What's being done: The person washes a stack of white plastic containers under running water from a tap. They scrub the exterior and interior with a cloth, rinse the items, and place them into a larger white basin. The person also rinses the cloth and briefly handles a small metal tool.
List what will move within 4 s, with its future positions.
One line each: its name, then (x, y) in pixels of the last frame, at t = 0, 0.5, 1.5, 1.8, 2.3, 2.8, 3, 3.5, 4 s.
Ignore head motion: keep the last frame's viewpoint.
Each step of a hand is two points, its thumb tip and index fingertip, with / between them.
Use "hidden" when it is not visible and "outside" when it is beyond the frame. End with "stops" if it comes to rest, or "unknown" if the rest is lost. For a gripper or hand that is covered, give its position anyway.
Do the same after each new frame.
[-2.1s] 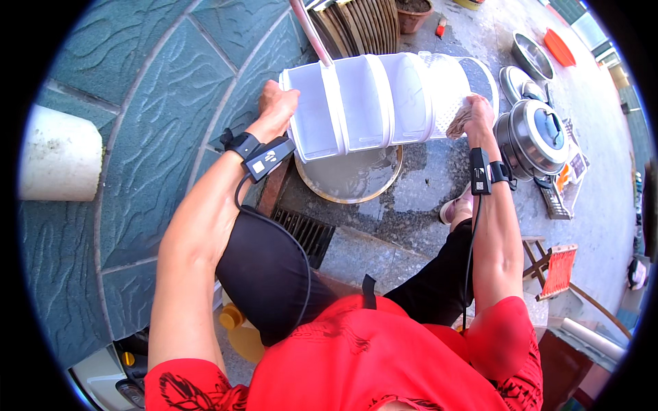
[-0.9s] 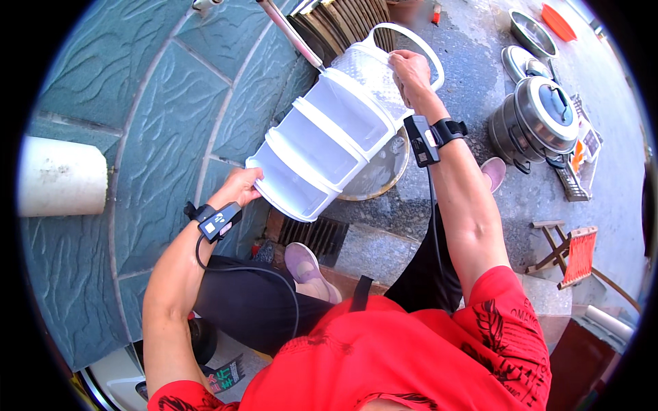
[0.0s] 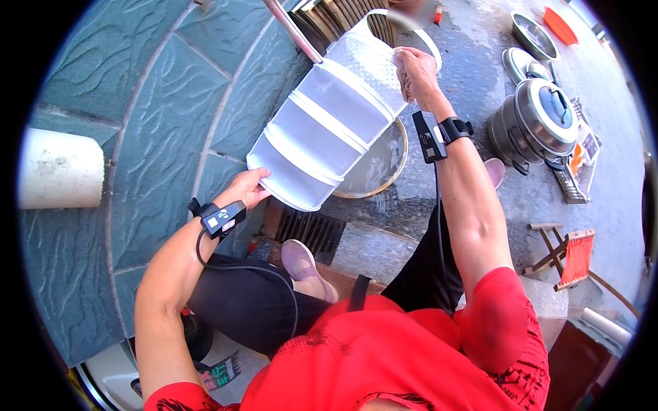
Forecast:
white tiered plastic rack: (337, 115) (366, 96) (383, 98) (395, 106) (400, 107) (397, 109) (391, 108) (411, 95) (412, 94)
beige cleaning cloth: (403, 78) (445, 83) (464, 97) (476, 108) (482, 109) (479, 109) (468, 107) (494, 108) (491, 115)
left hand: (268, 172)/(268, 169) (286, 148)/(284, 139) (291, 134)/(288, 126) (299, 133)/(296, 126) (297, 136)/(297, 127) (294, 135)/(293, 127) (275, 142)/(276, 132) (300, 108)/(297, 104) (308, 93)/(306, 92)
right hand: (400, 54)/(393, 53) (446, 61)/(442, 52) (466, 72)/(462, 64) (478, 80)/(472, 72) (480, 78)/(474, 72) (480, 73)/(473, 68) (464, 68)/(458, 64) (504, 66)/(499, 64) (501, 76)/(497, 72)

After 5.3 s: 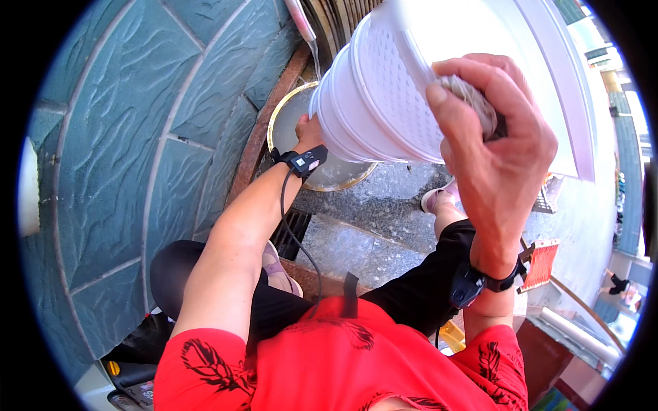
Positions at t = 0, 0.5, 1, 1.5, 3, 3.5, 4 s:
white tiered plastic rack: (411, 87) (417, 74) (404, 111) (371, 132) (343, 149) (342, 150) (343, 155)
beige cleaning cloth: (471, 103) (497, 143) (466, 168) (443, 174) (295, 206) (290, 200) (285, 199)
left hand: (321, 110)/(316, 107) (322, 103)/(322, 102) (280, 117)/(276, 120) (249, 138)/(245, 140) (230, 158)/(209, 148) (258, 158)/(263, 161) (255, 159)/(261, 161)
right hand: (447, 94)/(450, 78) (464, 112)/(468, 102) (494, 114)/(482, 121) (470, 123)/(459, 136) (298, 209)/(290, 197) (291, 203)/(286, 197) (282, 199)/(280, 196)

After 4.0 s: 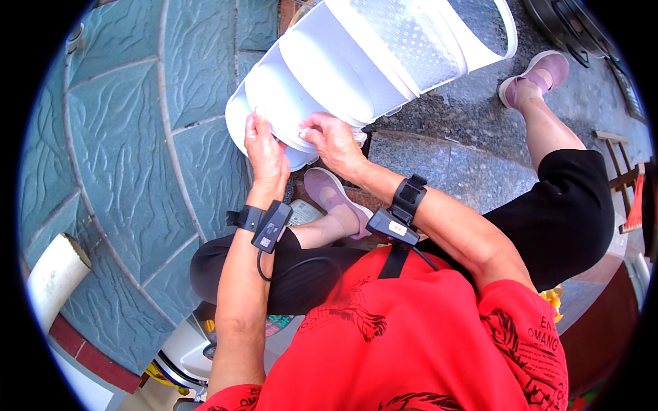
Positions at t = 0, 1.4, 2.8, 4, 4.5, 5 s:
beige cleaning cloth: (308, 134) (290, 89) (288, 85) (305, 111) (342, 123) (354, 133)
left hand: (256, 110)/(267, 107) (280, 118)/(290, 124) (281, 120)/(274, 106) (277, 113)/(279, 97) (274, 101)/(278, 88) (275, 97)/(282, 88)
right hand: (304, 135)/(304, 131) (290, 78)/(289, 75) (284, 91)/(283, 80) (307, 113)/(298, 108) (349, 129)/(338, 125) (373, 128)/(361, 117)

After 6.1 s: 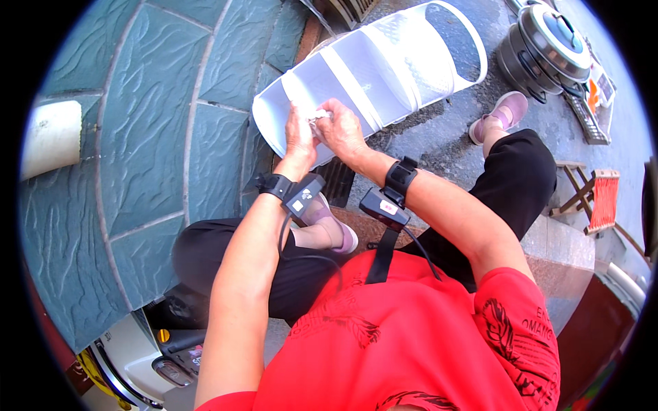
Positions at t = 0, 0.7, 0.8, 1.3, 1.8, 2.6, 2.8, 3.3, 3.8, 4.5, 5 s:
white tiered plastic rack: (366, 80) (366, 79) (362, 81) (358, 81) (360, 74) (385, 26) (390, 18) (386, 8) (385, 9) (401, 4) (393, 2)
beige cleaning cloth: (318, 119) (297, 74) (298, 88) (394, 123) (442, 72) (442, 0) outside outside outside outside outside
left hand: (291, 100)/(308, 100) (302, 109)/(317, 107) (295, 109)/(312, 105) (308, 94)/(306, 95) (314, 105)/(313, 101) (308, 56)/(306, 46) (311, 51)/(310, 43) (308, 41)/(309, 37) (309, 33)/(315, 36) (310, 22)/(319, 26) (306, 14)/(310, 18)
right hand: (322, 119)/(322, 113) (302, 74)/(306, 72) (302, 86)/(307, 83) (398, 94)/(389, 87) (436, 48)/(433, 45) outside outside outside outside outside outside

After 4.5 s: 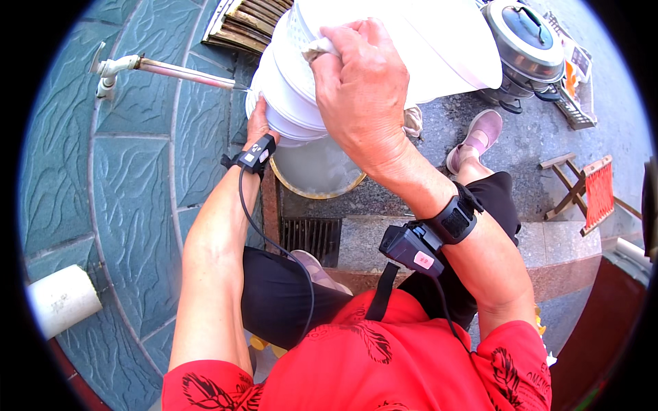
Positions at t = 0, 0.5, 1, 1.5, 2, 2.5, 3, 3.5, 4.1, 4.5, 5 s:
white tiered plastic rack: (339, 62) (330, 65) (334, 101) (336, 113) (323, 153) (329, 118) (237, 194) (262, 179) (345, 158) (423, 152) (447, 148)
beige cleaning cloth: (321, 48) (350, 29) (409, 99) (417, 106) (252, 203) (183, 307) (209, 331) (218, 324) (329, 289) (444, 221) (452, 210)
left hand: (261, 95)/(273, 93) (254, 89)/(260, 88) (261, 120)/(259, 117) (262, 149)/(259, 143) (273, 152)/(280, 142) (290, 146)/(304, 128) (288, 149)/(306, 125) (303, 144)/(317, 127) (336, 155)/(346, 140) (389, 178)/(392, 163) (410, 189)/(411, 176)
right hand: (326, 55)/(326, 33) (354, 35)/(353, 23) (408, 31)/(397, 36) (418, 51)/(393, 63) (275, 207)/(281, 180) (204, 310)/(198, 298) (160, 322)/(170, 310) (183, 316)/(191, 306) (273, 278)/(265, 233) (473, 175)/(462, 140) (470, 173)/(462, 153)

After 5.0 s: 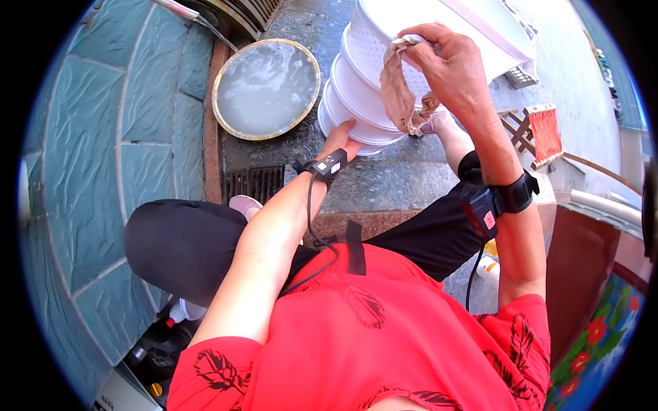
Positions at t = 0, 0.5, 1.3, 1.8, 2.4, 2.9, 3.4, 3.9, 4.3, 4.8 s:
white tiered plastic rack: (391, 64) (386, 62) (397, 55) (399, 35) (389, 45) (393, 40) (390, 40) (386, 40) (396, 42) (396, 42)
beige cleaning cloth: (401, 84) (390, 85) (395, 90) (401, 68) (366, 101) (350, 119) (349, 108) (352, 126) (369, 160) (307, 129)
left hand: (356, 121)/(356, 113) (355, 121)/(356, 114) (359, 126)/(362, 124) (374, 109)/(379, 107) (352, 126)/(356, 119) (298, 102)/(299, 102) unknown
right hand: (412, 44)/(404, 36) (400, 52)/(393, 45) (407, 63)/(399, 57) (419, 37)/(410, 30) (381, 82)/(372, 77) (355, 107)/(354, 100) (355, 105)/(356, 99) (362, 125)/(360, 111) (376, 154)/(369, 147) (323, 136)/(316, 110)

